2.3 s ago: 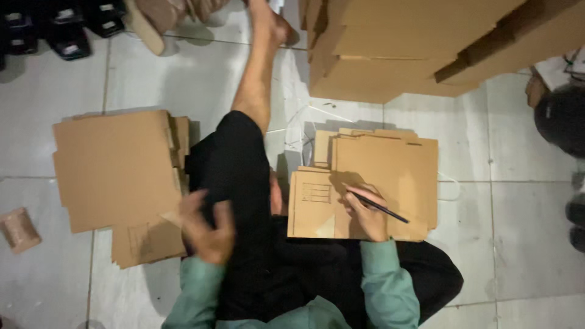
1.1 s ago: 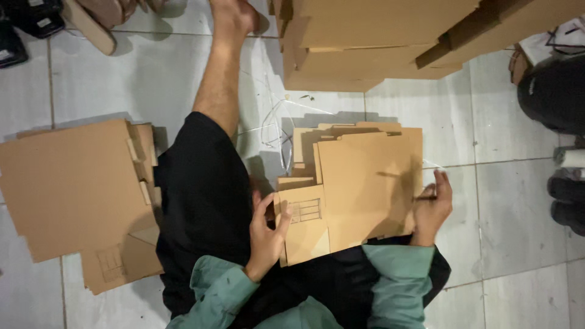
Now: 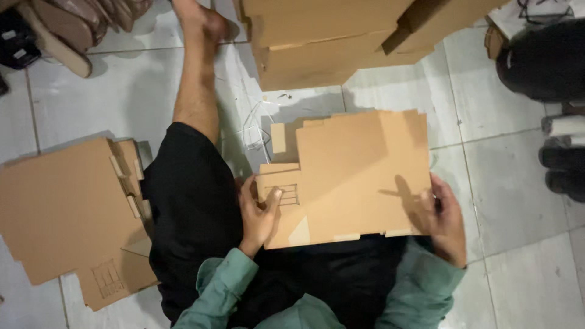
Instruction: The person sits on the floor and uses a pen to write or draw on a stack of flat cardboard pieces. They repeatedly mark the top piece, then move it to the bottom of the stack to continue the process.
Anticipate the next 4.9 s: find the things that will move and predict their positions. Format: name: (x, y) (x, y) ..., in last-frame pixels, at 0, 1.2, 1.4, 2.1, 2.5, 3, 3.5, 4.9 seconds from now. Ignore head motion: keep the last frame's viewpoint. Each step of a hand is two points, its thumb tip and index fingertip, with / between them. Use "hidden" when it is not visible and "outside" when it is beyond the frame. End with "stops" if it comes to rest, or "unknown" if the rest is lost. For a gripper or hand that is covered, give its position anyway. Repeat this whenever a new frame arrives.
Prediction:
black pen: (437, 203) hidden hidden (448, 232) (427, 189) (409, 151) (474, 187) (411, 154)
stack of flat cardboard pieces: (352, 181) (341, 169) (339, 171) (344, 153) (341, 160) (346, 166) (344, 161) (336, 160)
flat cardboard box blank: (355, 181) (340, 163) (336, 164) (337, 145) (334, 150) (340, 159) (337, 150) (325, 148)
left hand: (279, 192)/(256, 173) (329, 211)/(350, 187) (332, 210)/(354, 185) (336, 222)/(347, 186) (321, 205)/(345, 182) (330, 216)/(349, 189) (336, 216)/(349, 192) (317, 213)/(332, 183)
right hand: (424, 189)/(422, 171) (394, 197)/(403, 178) (390, 197)/(398, 180) (412, 202)/(411, 183) (389, 195)/(399, 184) (397, 192)/(399, 182) (443, 192)/(436, 170) (395, 197)/(385, 189)

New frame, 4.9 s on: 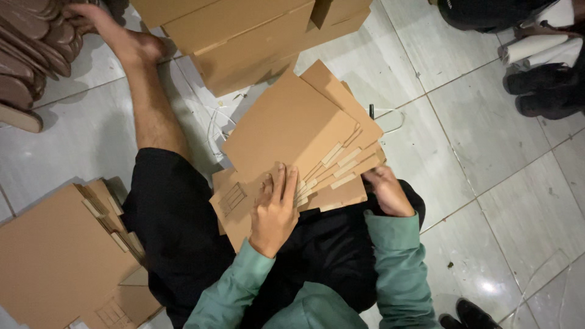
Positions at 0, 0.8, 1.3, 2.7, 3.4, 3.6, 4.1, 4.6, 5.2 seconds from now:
black pen: (372, 123) (337, 202) (413, 159) (292, 180) (297, 185) (293, 186) stops
stack of flat cardboard pieces: (297, 146) (288, 154) (289, 155) (299, 164) (293, 170) (291, 165) stops
flat cardboard box blank: (283, 137) (274, 146) (276, 153) (306, 159) (308, 163) stops
left hand: (286, 203)/(290, 170) (268, 197)/(276, 172) (289, 220)/(278, 198) (239, 195)/(228, 189) (234, 192)/(231, 179) (234, 193)/(230, 180) (237, 194)/(226, 182) stops
right hand: (366, 170)/(356, 164) (355, 186)/(342, 182) (436, 171)/(431, 165) (272, 182)/(268, 178) (265, 188)/(272, 185) (260, 183)/(268, 188) (255, 183)/(263, 188) (257, 183)/(265, 188) (260, 183)/(268, 187)

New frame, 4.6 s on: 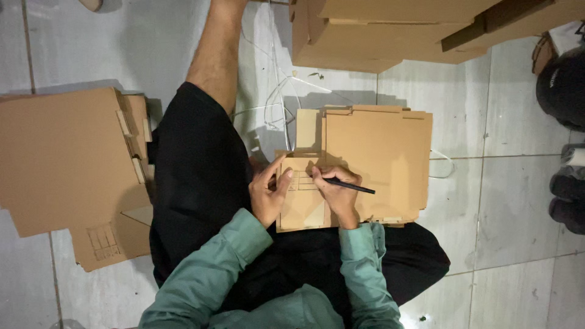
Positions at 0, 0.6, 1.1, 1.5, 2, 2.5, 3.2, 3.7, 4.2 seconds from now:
black pen: (346, 185) (346, 185) (345, 191) (344, 188) (344, 190) (344, 187) (369, 196) (343, 190) (340, 186)
flat cardboard box blank: (368, 170) (370, 170) (370, 171) (369, 171) (370, 171) (369, 170) (380, 173) (401, 170) (401, 170)
flat cardboard box blank: hidden hidden hidden hidden hidden hidden (334, 157) (348, 165) (348, 164)
left hand: (290, 174)/(282, 158) (291, 173)/(283, 156) (292, 174)/(283, 157) (292, 175)/(283, 158) (292, 175)/(283, 158) (290, 173)/(283, 158) (301, 182)/(287, 157) (305, 188)/(286, 154) (305, 187)/(285, 153)
right hand: (313, 170)/(320, 178) (315, 171)/(322, 178) (313, 176)/(318, 182) (313, 176)/(320, 184) (315, 176)/(320, 182) (314, 176)/(322, 184) (337, 179)/(343, 190) (314, 177)/(319, 184) (311, 173)/(318, 180)

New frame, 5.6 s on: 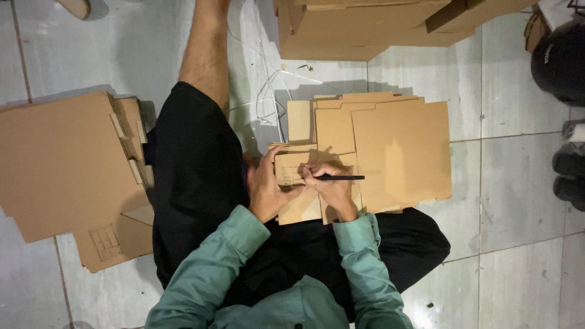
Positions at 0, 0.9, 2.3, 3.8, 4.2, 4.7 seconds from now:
black pen: (335, 177) (337, 175) (353, 175) (340, 162) (341, 163) (337, 167)
flat cardboard box blank: (343, 154) (343, 153) (394, 163) (415, 161) stops
left hand: (302, 189)/(279, 147) (304, 188)/(279, 146) (307, 184)/(292, 152) (298, 176)/(279, 147) stops
right hand: (303, 171)/(311, 178) (307, 168)/(314, 174) (321, 160)/(328, 169) (311, 154)/(320, 162) (312, 153)/(321, 161) (310, 159)/(317, 165)

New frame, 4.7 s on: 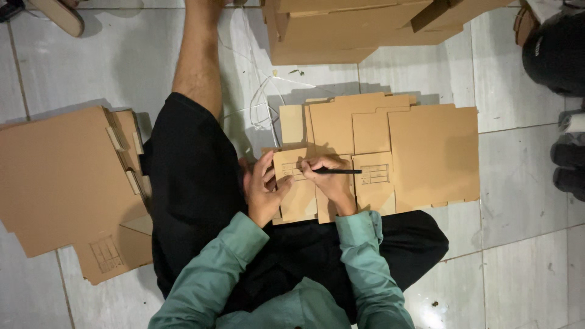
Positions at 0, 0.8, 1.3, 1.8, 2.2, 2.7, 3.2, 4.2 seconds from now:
black pen: (331, 171) (333, 168) (336, 167) (335, 166) (359, 173) (324, 166) stops
flat cardboard box blank: (335, 145) (336, 145) (335, 144) (336, 143) (359, 149) stops
left hand: (292, 182)/(274, 153) (292, 181)/(274, 153) (292, 180)/(272, 153) (293, 181)/(272, 151) (316, 202)/(293, 157) (296, 188)/(265, 160) (282, 176)/(266, 155) (280, 175)/(268, 154)
right hand: (304, 164)/(312, 169) (306, 163)/(315, 169) (306, 164)/(316, 170) (307, 161)/(316, 168) (323, 158)/(332, 168) (296, 157)/(305, 164) stops

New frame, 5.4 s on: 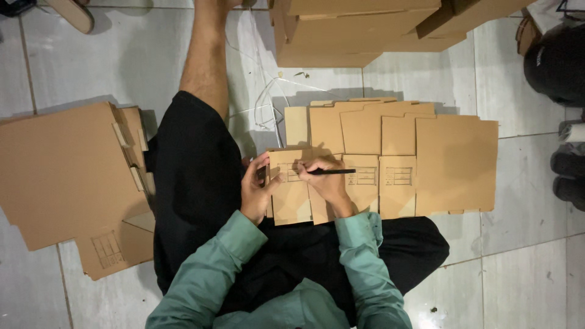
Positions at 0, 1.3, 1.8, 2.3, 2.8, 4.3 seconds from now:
black pen: (325, 172) (332, 170) (352, 186) (325, 171) (333, 178) (328, 175)
flat cardboard box blank: (327, 150) (329, 149) (374, 155) stops
left hand: (283, 177)/(270, 155) (283, 175)/(270, 153) (317, 206)/(320, 177) (276, 171)/(261, 157) (293, 192)/(281, 160) (293, 185)/(279, 154)
right hand: (299, 168)/(307, 172) (304, 165)/(314, 171) (316, 170)/(323, 179) (296, 161)/(304, 170) (302, 167)/(311, 176) (298, 170)/(306, 175)

